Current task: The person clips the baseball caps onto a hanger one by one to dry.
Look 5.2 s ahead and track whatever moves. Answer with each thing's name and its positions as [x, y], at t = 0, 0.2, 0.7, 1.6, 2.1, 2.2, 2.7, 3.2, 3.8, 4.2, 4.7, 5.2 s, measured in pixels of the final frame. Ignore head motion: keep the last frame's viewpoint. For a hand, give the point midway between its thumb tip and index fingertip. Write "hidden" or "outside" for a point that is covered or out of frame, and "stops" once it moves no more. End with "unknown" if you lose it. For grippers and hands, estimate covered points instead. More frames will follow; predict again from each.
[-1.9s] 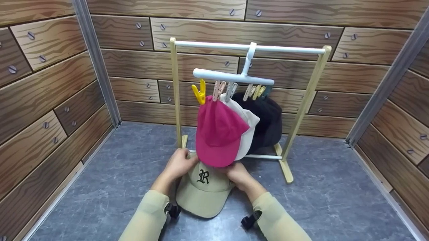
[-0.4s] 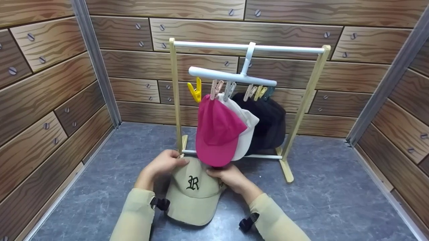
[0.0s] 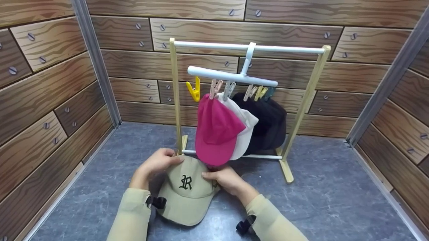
khaki baseball cap with black letter: [187, 190] [184, 190] [180, 187] [182, 182] [187, 181] [188, 180] [197, 179] [204, 178] [211, 177] [214, 175] [218, 173] [218, 172]
left hand: [187, 163] [183, 162] [181, 158] [183, 154] [187, 155] [187, 155] [191, 156] [197, 158] [200, 158] [203, 157] [207, 156] [208, 156]
right hand: [208, 173] [205, 174] [203, 175] [209, 173] [216, 168] [217, 166] [222, 163] [228, 162] [234, 159] [239, 156] [242, 154] [242, 153]

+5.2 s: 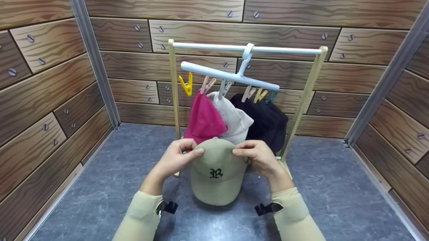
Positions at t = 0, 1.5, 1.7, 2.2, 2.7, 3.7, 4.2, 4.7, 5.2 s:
khaki baseball cap with black letter: [217, 172] [216, 170] [216, 170] [218, 172] [218, 170] [216, 163] [215, 157] [213, 153] [210, 147]
left hand: [206, 156] [212, 151] [213, 151] [217, 151] [218, 151] [214, 141] [213, 135] [210, 129] [206, 123]
right hand: [240, 153] [235, 149] [235, 148] [233, 149] [231, 149] [228, 141] [228, 135] [226, 130] [223, 126]

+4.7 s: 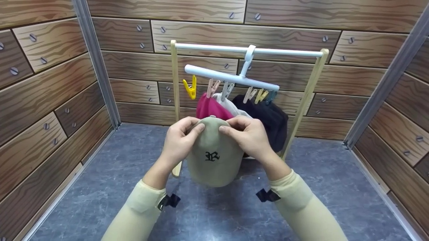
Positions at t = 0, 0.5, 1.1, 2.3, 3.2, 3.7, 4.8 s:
khaki baseball cap with black letter: [214, 153] [211, 148] [209, 143] [201, 140] stops
left hand: [211, 129] [208, 124] [202, 118] [192, 114] [186, 113] stops
right hand: [227, 131] [224, 126] [219, 120] [210, 116] [199, 101] [193, 91] [199, 95]

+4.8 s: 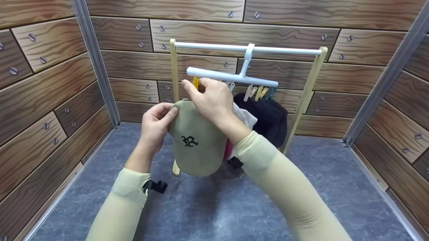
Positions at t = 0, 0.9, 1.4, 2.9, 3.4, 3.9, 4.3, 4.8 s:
khaki baseball cap with black letter: [197, 139] [201, 141] [202, 140] [206, 138] [210, 146] stops
large yellow clothespin: [195, 84] [196, 95] [196, 96] [201, 101] [207, 111] stops
pale blue clip hanger: [234, 78] [234, 78] [235, 78] [236, 78] [240, 81] stops
left hand: [186, 113] [191, 114] [192, 113] [197, 114] [201, 118] [204, 124] [203, 126] [196, 130]
right hand: [199, 94] [204, 95] [205, 96] [206, 98] [213, 109] [220, 116] [230, 125] [243, 133]

